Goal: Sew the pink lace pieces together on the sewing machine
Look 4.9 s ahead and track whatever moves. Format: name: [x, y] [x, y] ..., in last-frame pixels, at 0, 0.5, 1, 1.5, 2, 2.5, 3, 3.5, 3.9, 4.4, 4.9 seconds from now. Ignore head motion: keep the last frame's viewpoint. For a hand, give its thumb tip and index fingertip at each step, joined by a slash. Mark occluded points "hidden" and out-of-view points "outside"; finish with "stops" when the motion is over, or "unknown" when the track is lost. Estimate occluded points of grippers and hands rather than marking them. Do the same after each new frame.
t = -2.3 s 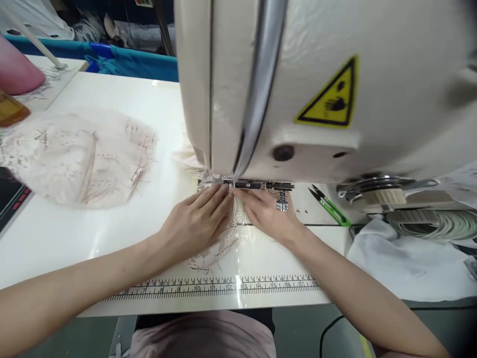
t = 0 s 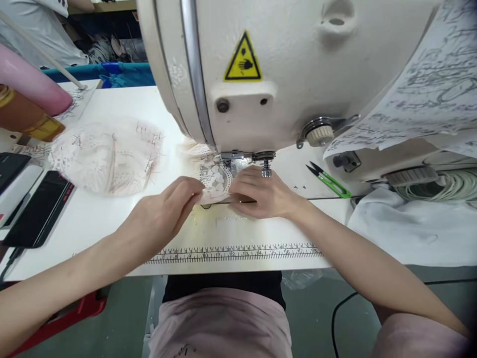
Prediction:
pale pink lace piece: [216, 183] [218, 180] [221, 176] [222, 175] [218, 174] [216, 173] [217, 177] [219, 178] [220, 177] [217, 172] [213, 166]
left hand: [199, 201]/[204, 194] [219, 192]/[220, 198] [216, 196]/[225, 193] [218, 194]/[227, 190] [215, 192]/[222, 188] [207, 185]/[215, 182] [215, 185]/[222, 173] [218, 188]/[227, 175] [219, 186]/[228, 172] [214, 184]/[222, 180] [210, 179]/[221, 173]
right hand: [235, 198]/[233, 197] [235, 192]/[229, 193] [236, 193]/[224, 193] [238, 185]/[228, 188] [232, 190]/[224, 192] [228, 186]/[217, 186] [234, 183]/[224, 183] [236, 179]/[226, 178] [238, 177]/[231, 176] [236, 182]/[224, 181] [227, 181]/[221, 181]

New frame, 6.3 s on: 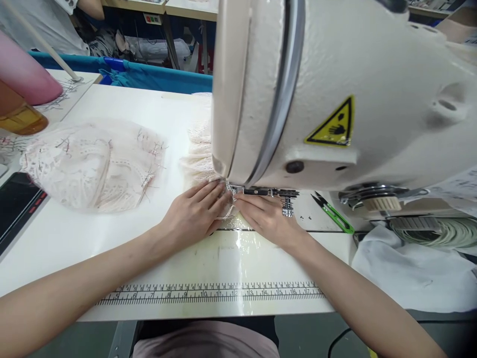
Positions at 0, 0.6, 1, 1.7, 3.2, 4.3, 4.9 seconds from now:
pale pink lace piece: [221, 195] [222, 193] [220, 189] [218, 186] [217, 186] [213, 181] [210, 180]
right hand: [243, 206]/[234, 204] [246, 202]/[236, 198] [244, 205]/[230, 204] [233, 216]/[229, 208] [240, 207]/[238, 205] [238, 208]/[234, 201] [234, 209]/[233, 197]

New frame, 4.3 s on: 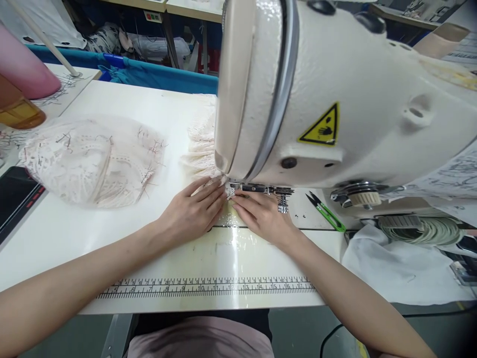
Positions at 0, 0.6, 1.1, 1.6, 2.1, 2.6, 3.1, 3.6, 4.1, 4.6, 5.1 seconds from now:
pale pink lace piece: [98, 162] [98, 162] [98, 162] [98, 162] [103, 163] [209, 231] [222, 224] [223, 220] [226, 215] [225, 215] [221, 215]
left hand: [223, 206]/[229, 195] [225, 205]/[228, 192] [226, 207]/[229, 189] [212, 201]/[213, 180] [71, 162]/[60, 164] [206, 263]/[212, 254] [229, 241]/[228, 230] [222, 217]/[235, 200] [225, 211]/[234, 193] [224, 208]/[232, 194] [221, 208]/[232, 194]
right hand: [237, 205]/[232, 199] [233, 206]/[232, 195] [238, 202]/[235, 193] [245, 202]/[242, 192] [245, 202]/[241, 197] [243, 199]/[240, 197] [251, 210]/[240, 216] [254, 206]/[239, 205] stops

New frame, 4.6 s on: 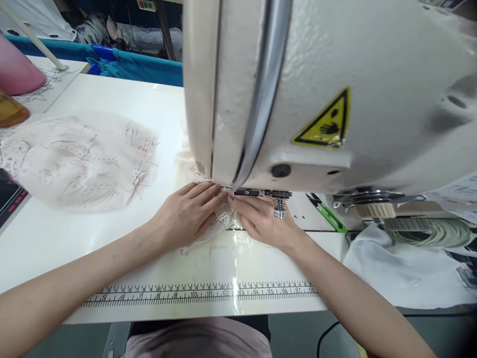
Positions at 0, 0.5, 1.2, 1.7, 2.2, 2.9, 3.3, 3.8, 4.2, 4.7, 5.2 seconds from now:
pale pink lace piece: [219, 217] [215, 217] [211, 199] [219, 204] [218, 205] [218, 206] [218, 205] [219, 203] [217, 203] [215, 201] [216, 198]
left hand: [217, 210]/[227, 195] [215, 210]/[226, 195] [188, 232]/[195, 224] [205, 203]/[214, 210] [211, 210]/[228, 201] [208, 209]/[226, 197] [212, 210]/[226, 196] [215, 210]/[228, 194] [209, 209]/[226, 198] [209, 208]/[223, 198] [210, 209]/[220, 194]
right hand: [248, 206]/[232, 204] [246, 208]/[233, 204] [243, 211]/[228, 209] [238, 210]/[225, 203] [235, 209]/[224, 211] unknown

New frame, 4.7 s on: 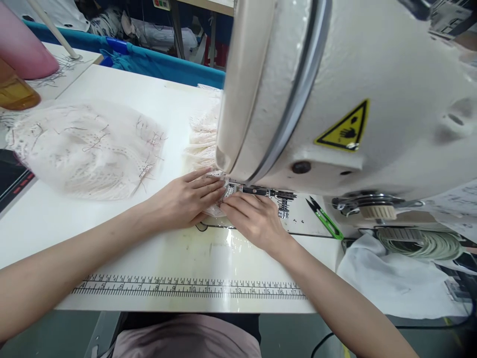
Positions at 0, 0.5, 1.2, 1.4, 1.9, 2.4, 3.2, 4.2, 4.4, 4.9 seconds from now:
pale pink lace piece: [218, 199] [219, 196] [222, 190] [222, 188] [222, 187] [224, 190] [224, 198] [224, 200] [226, 197] [223, 201]
left hand: [213, 205]/[227, 197] [213, 206]/[224, 193] [217, 207]/[226, 191] [218, 206]/[224, 190] [218, 206]/[225, 190] [216, 203]/[218, 205] [216, 216]/[217, 215] [219, 220]/[214, 223] [219, 220]/[221, 216] [215, 212]/[228, 197]
right hand: [234, 206]/[224, 206] [238, 206]/[227, 208] [239, 204]/[231, 203] [239, 203]/[231, 202] [242, 202]/[228, 193] [241, 201]/[232, 198] [235, 217]/[221, 221] [231, 224]/[228, 227] [231, 222]/[225, 227] [228, 221]/[223, 224]

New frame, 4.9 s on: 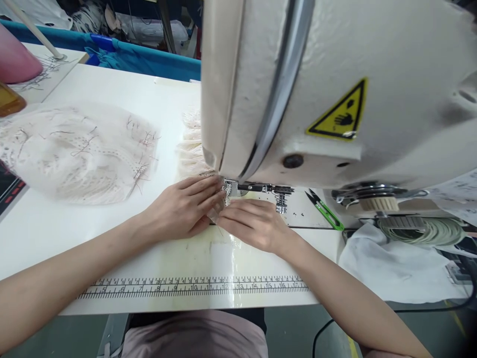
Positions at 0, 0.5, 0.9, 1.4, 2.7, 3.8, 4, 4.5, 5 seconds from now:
pale pink lace piece: [220, 199] [219, 199] [219, 200] [222, 198] [220, 189] [217, 181] [216, 181] [209, 178] [206, 178]
left hand: [213, 210]/[225, 194] [213, 210]/[223, 192] [214, 210]/[223, 192] [213, 213]/[225, 190] [214, 201]/[219, 193] stops
right hand: [226, 219]/[221, 222] [223, 220]/[221, 223] [233, 215]/[224, 218] [239, 208]/[230, 209] [229, 213]/[225, 204] [235, 202]/[231, 190] [235, 201]/[230, 187] stops

